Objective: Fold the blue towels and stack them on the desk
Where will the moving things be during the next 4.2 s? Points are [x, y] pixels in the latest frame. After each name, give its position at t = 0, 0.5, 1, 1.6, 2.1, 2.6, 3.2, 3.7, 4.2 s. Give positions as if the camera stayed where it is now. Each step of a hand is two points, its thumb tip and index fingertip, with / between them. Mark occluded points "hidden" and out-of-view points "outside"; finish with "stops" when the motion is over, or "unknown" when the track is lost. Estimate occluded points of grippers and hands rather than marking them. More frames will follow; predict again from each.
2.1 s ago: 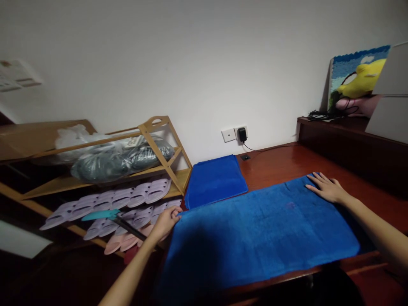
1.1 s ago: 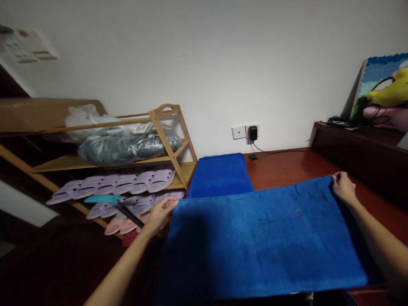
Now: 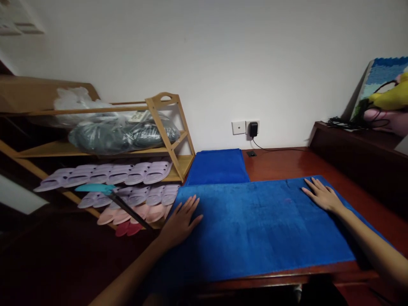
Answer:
blue towel with dark stains: [258, 227] [258, 227] [258, 227] [258, 227] [258, 227] [258, 227] [262, 230] [282, 233] [295, 237]
left hand: [201, 216]/[201, 199] [191, 255]/[193, 225] [188, 247]/[189, 219] [209, 226]/[214, 200] [277, 203]/[275, 190] [263, 186]/[261, 183] [262, 182]/[259, 183] [270, 177]/[271, 175] [269, 184]/[272, 179]
right hand: [303, 190]/[305, 180] [328, 229]/[323, 206] [338, 226]/[333, 205] [323, 252]/[315, 223] [256, 279]/[264, 239] [288, 288]/[275, 294] [284, 274]/[281, 300] [321, 288]/[323, 289] [372, 286]/[372, 273]

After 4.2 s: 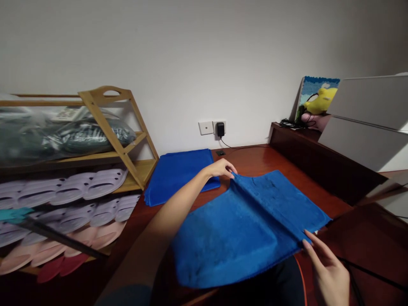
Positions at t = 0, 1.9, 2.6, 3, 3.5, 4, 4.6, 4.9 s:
blue towel with dark stains: [255, 221] hidden [253, 218] [257, 208] [258, 198] stops
left hand: [234, 179]/[237, 175] [204, 142]/[204, 150] [223, 174]/[224, 175] [225, 172]/[228, 171] [244, 174]/[247, 166] [246, 175]/[241, 168] [249, 199]/[250, 185] [245, 217]/[244, 199]
right hand: [304, 242]/[306, 234] [386, 165]/[378, 160] [277, 179]/[278, 181] [276, 177]/[274, 177] [257, 170]/[257, 163] unknown

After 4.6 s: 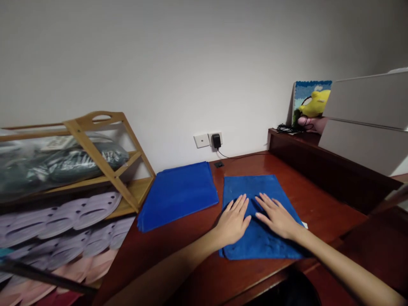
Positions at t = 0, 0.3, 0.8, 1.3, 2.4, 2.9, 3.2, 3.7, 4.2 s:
blue towel with dark stains: [258, 212] [258, 212] [258, 212] [258, 212] [256, 236] [256, 239] [254, 242] [220, 269] outside
left hand: [251, 217]/[250, 199] [247, 239]/[245, 216] [239, 249]/[240, 224] [225, 283]/[232, 260] [225, 190]/[225, 188] [226, 187]/[223, 186] [220, 189]/[218, 187] [171, 195]/[172, 191] [89, 207]/[92, 204]
right hand: [258, 214]/[255, 196] [269, 241]/[264, 218] [300, 255]/[291, 227] [307, 238]/[299, 238] [271, 189]/[269, 185] [275, 187]/[277, 189] [280, 183]/[279, 184] [269, 172]/[269, 171] [227, 174]/[231, 174]

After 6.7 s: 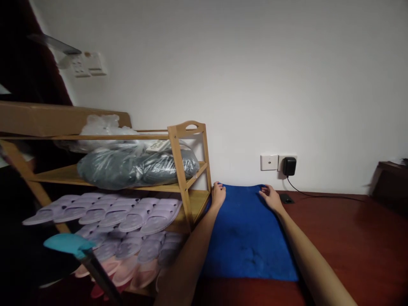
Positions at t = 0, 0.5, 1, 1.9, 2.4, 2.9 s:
blue towel with dark stains: [247, 231] [246, 232] [246, 232] [244, 229] [248, 244] [272, 278]
stack of folded blue towels: hidden hidden hidden [244, 278] outside outside
left hand: [223, 188]/[221, 182] [231, 195]/[227, 190] [237, 210]/[234, 198] [207, 256]/[209, 236] [196, 272]/[203, 250] unknown
right hand: [261, 192]/[263, 185] [255, 199]/[259, 190] [245, 210]/[249, 199] [282, 232]/[282, 238] [286, 255]/[286, 259] [336, 304]/[329, 296]

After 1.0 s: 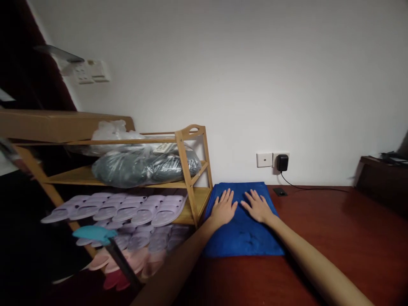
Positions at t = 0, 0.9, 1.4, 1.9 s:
blue towel with dark stains: [242, 221] [242, 218] [245, 228] [264, 251]
stack of folded blue towels: hidden [242, 264] [242, 290] outside
left hand: [235, 202]/[233, 192] [211, 240]/[212, 225] [203, 252]/[207, 236] unknown
right hand: [243, 202]/[247, 193] [274, 219]/[275, 224] [277, 236]/[277, 239] [313, 267]/[308, 262]

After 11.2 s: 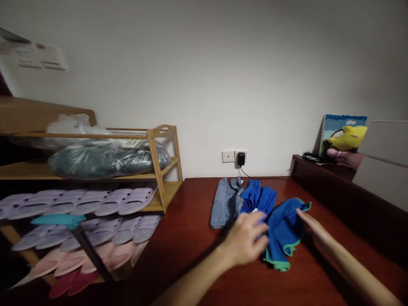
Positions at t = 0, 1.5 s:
gray towel: [226, 201] [269, 184]
crumpled blue towel: [258, 198] [289, 189]
blue towel with green trim: [285, 231] [306, 215]
left hand: [274, 248]/[275, 236] [287, 203]/[281, 195]

